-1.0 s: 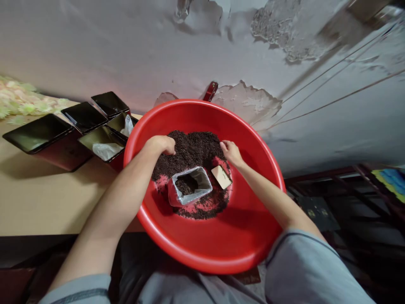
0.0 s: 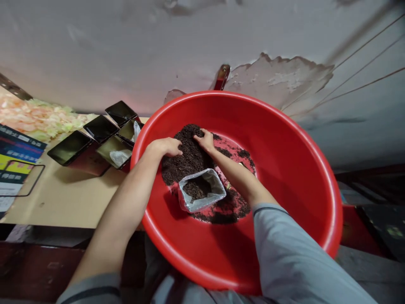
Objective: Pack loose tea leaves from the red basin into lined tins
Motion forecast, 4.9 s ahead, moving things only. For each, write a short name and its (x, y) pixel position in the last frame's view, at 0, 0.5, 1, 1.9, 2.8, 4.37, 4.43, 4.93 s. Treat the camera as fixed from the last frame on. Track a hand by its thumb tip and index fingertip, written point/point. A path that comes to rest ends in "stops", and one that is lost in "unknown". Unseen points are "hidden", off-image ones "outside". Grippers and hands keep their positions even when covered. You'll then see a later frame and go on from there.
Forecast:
left hand: (181, 154)/(181, 145) (180, 154)/(181, 147) (179, 155)/(182, 147) (182, 155)/(183, 147) (189, 157)/(191, 145) (208, 185)/(214, 181) (209, 190)/(215, 185) (192, 214)/(191, 202)
right hand: (193, 135)/(196, 132) (203, 139)/(205, 136) (199, 200)/(190, 191) (188, 150)/(195, 138) (198, 191)/(190, 179) (235, 169)/(226, 171) (234, 170)/(226, 171) (216, 204)/(215, 200)

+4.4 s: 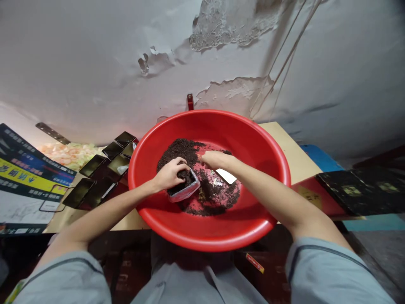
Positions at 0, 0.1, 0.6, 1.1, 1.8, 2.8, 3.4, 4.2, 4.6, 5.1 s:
left hand: (184, 177)/(188, 173) (185, 180)/(189, 176) (176, 202)/(175, 194) (176, 190)/(181, 190) (178, 205)/(178, 198) (181, 177)/(177, 159) (178, 175)/(179, 163) (179, 175)/(179, 155) (183, 178)/(182, 157) (176, 175)/(183, 165)
right hand: (209, 165)/(204, 168) (208, 165)/(204, 168) (192, 191)/(193, 189) (189, 191)/(187, 188) (197, 196)/(199, 193) (185, 161)/(180, 146) (183, 158)/(179, 150) (179, 165)/(175, 158) (180, 195)/(173, 185) (191, 185)/(188, 190)

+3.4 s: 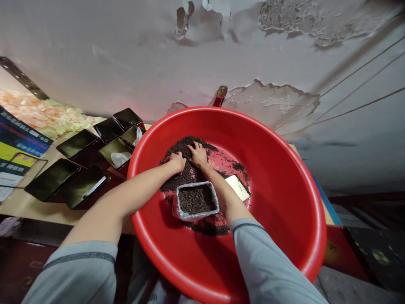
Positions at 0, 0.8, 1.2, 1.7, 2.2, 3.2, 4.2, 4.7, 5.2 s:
red rectangular tea tin: (195, 202) (195, 202) (195, 202) (195, 202) (192, 202) (196, 200) (198, 204) (202, 210) (198, 210)
left hand: (181, 177)/(184, 162) (184, 178)/(186, 154) (187, 182)/(190, 156) (180, 177)/(188, 166) (182, 163)/(188, 154) (188, 220)/(188, 210) (180, 172)/(180, 168) (196, 199)/(205, 189) (189, 218)/(190, 208)
right hand: (189, 157)/(187, 147) (194, 172)/(189, 162) (190, 214)/(182, 197) (207, 204)/(200, 209) (214, 203)/(207, 209) (216, 207)/(208, 211) (222, 187)/(212, 186) (217, 192)/(208, 190) (216, 208)/(206, 211)

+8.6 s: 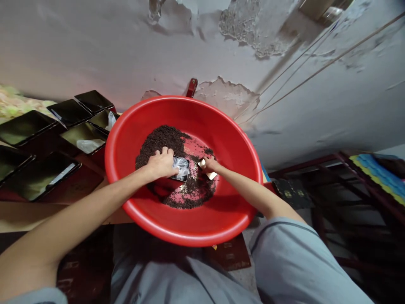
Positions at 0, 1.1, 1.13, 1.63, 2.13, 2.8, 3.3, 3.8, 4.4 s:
red rectangular tea tin: (175, 172) (163, 179) (163, 179) (170, 176) outside (273, 192) (270, 192) (270, 195) (281, 197)
black and gold tin lid: (208, 169) (167, 168) (168, 168) (170, 168) outside (275, 187) (275, 189) (278, 191) (287, 196)
left hand: (177, 171)/(171, 156) (164, 158)/(164, 159) (163, 154)/(163, 157) (163, 180)/(178, 153) (395, 189)/outside (275, 163)/(293, 159) (275, 173)/(295, 168) (280, 178)/(291, 175) (272, 172)/(277, 171)
right hand: (202, 175)/(203, 160) (169, 183)/(170, 161) (169, 183)/(170, 160) (169, 184)/(174, 155) (349, 215)/outside unknown

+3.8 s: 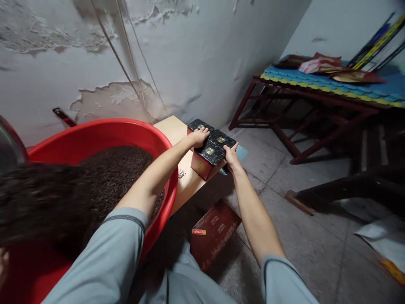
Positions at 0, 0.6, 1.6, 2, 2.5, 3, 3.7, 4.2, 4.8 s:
red rectangular tea tin: hidden hidden outside outside outside outside (101, 176) (115, 177) (94, 179)
left hand: (200, 142)/(209, 132) (167, 153)/(175, 147) outside outside unknown
right hand: (225, 144)/(236, 136) (156, 141)/(142, 133) (97, 211)/(96, 202) (98, 187)/(96, 178) (131, 190)/(129, 186) (111, 166)/(111, 162) (107, 190)/(99, 164) (118, 194)/(112, 175) (101, 196)/(96, 171)

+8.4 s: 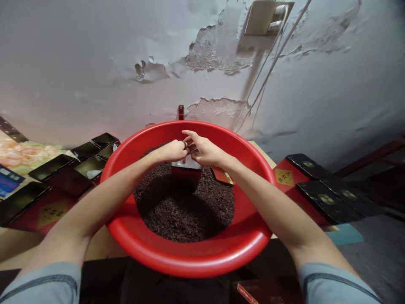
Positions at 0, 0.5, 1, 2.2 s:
left hand: (188, 150)/(187, 156) (177, 155)/(179, 155) (188, 152)/(183, 152) (169, 163)/(178, 151)
right hand: (193, 155)/(179, 135) (194, 152)/(195, 147) (191, 156)/(190, 157) (202, 169)/(198, 152)

